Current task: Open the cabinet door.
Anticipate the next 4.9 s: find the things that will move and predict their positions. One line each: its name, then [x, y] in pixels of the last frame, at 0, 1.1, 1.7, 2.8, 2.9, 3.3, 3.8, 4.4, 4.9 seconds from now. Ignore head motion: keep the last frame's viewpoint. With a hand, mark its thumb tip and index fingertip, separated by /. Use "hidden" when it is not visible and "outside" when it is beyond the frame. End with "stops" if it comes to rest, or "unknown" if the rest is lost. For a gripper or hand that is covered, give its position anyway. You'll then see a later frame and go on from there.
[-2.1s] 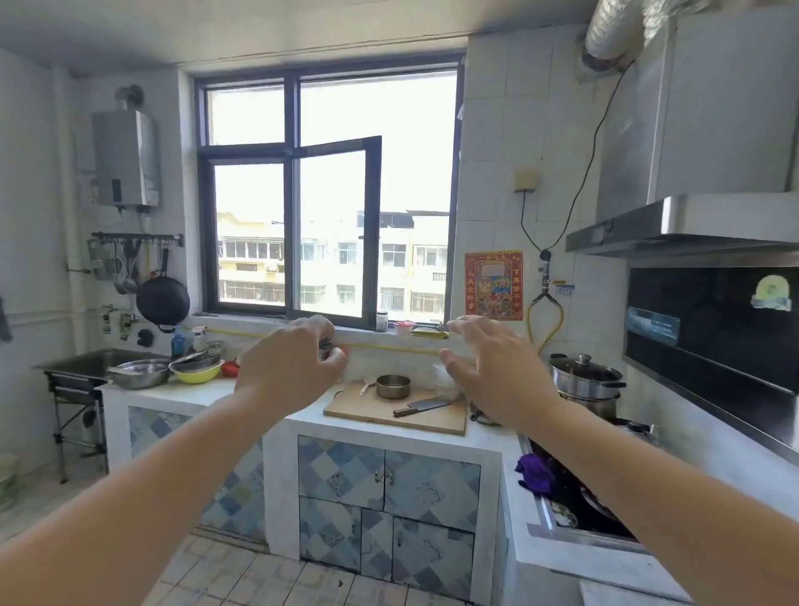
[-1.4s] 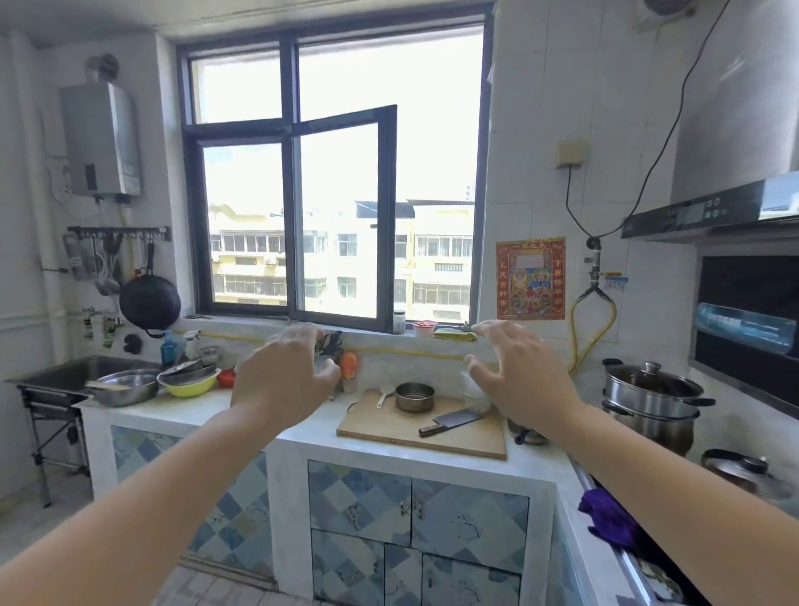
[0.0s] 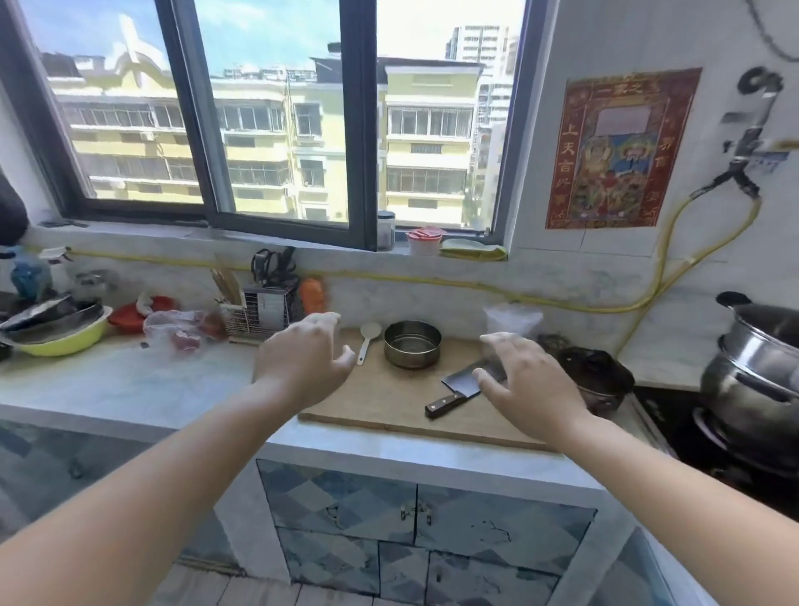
blue patterned cabinet door, left-hinged: [340, 502] [340, 502] [332, 501] [311, 533] [307, 538] [280, 572] [265, 578] [253, 579] [253, 579]
blue patterned cabinet door, right-hinged: [502, 530] [502, 530] [499, 523] [521, 567] [523, 575] outside outside stops
left hand: [349, 339]/[338, 310] [384, 510]/[376, 499] [408, 525]/[405, 507] outside/[364, 597] outside outside outside outside outside/[320, 596]
right hand: [477, 366]/[482, 330] [434, 524]/[443, 515] [419, 514]/[423, 512] outside outside outside outside outside outside

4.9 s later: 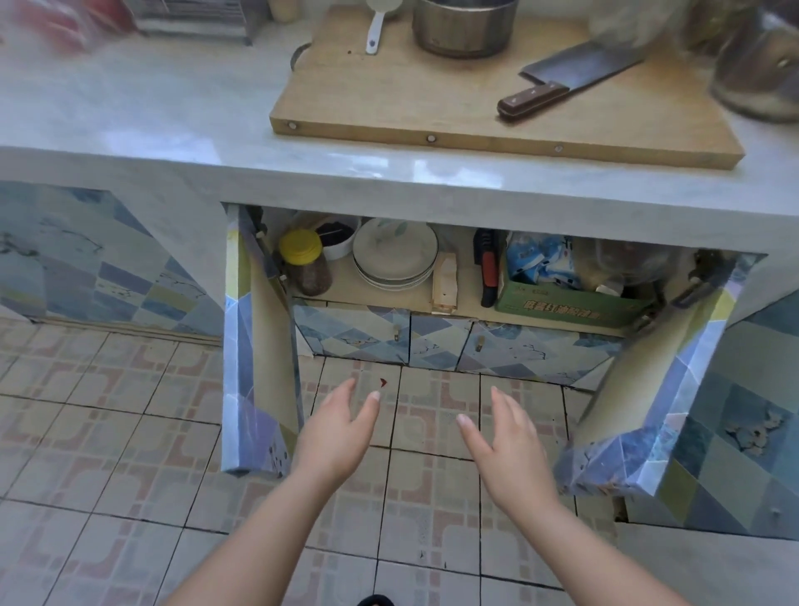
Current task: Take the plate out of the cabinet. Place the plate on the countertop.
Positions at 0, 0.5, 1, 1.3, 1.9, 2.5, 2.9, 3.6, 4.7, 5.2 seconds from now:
white plate with leaf pattern: [395, 247] [395, 247] [395, 247] [395, 247] [394, 252] [395, 253] [396, 256] [395, 265] [295, 148] hidden
left hand: [376, 388]/[351, 369] [349, 310]/[340, 304] [356, 296]/[344, 293] [363, 277]/[345, 272] [375, 263]/[362, 255] [374, 270]/[368, 254] [373, 274]/[368, 255] [370, 286]/[360, 264] [194, 256]/[164, 172] unknown
right hand: [462, 413]/[494, 380] [441, 322]/[470, 305] [430, 297]/[444, 282] [429, 276]/[442, 267] [420, 258]/[427, 250] [426, 261]/[427, 249] [427, 264]/[428, 247] [427, 279]/[433, 255] [422, 213]/[476, 112] unknown

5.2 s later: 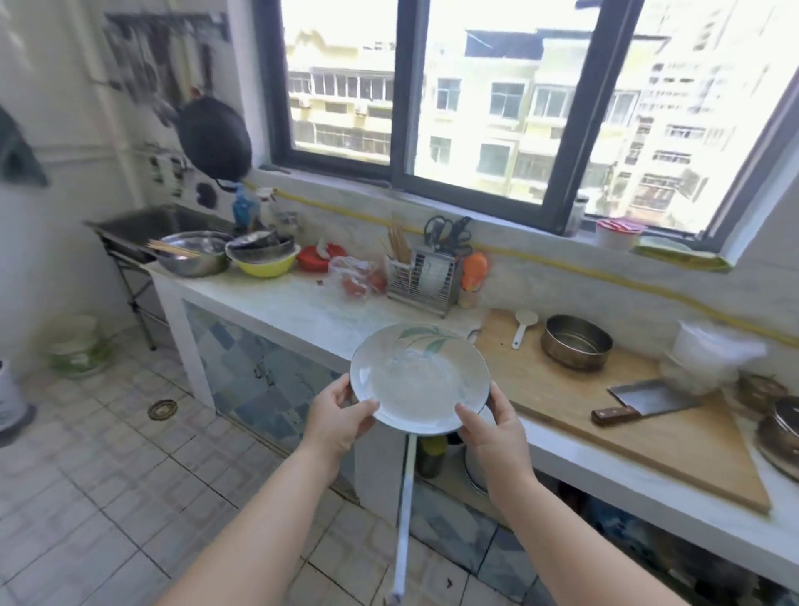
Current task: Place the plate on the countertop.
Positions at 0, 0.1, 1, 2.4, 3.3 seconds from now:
white plate with leaf pattern: [419, 377] [389, 357] [307, 273] [381, 308] [379, 309]
left hand: [378, 400]/[372, 369] [349, 381]/[343, 350] [281, 290]/[282, 271] [360, 320]/[365, 308] [359, 321]/[364, 308]
right hand: [458, 408]/[482, 373] [426, 386]/[449, 353] [329, 296]/[353, 283] [390, 329]/[408, 322] [387, 331]/[403, 327]

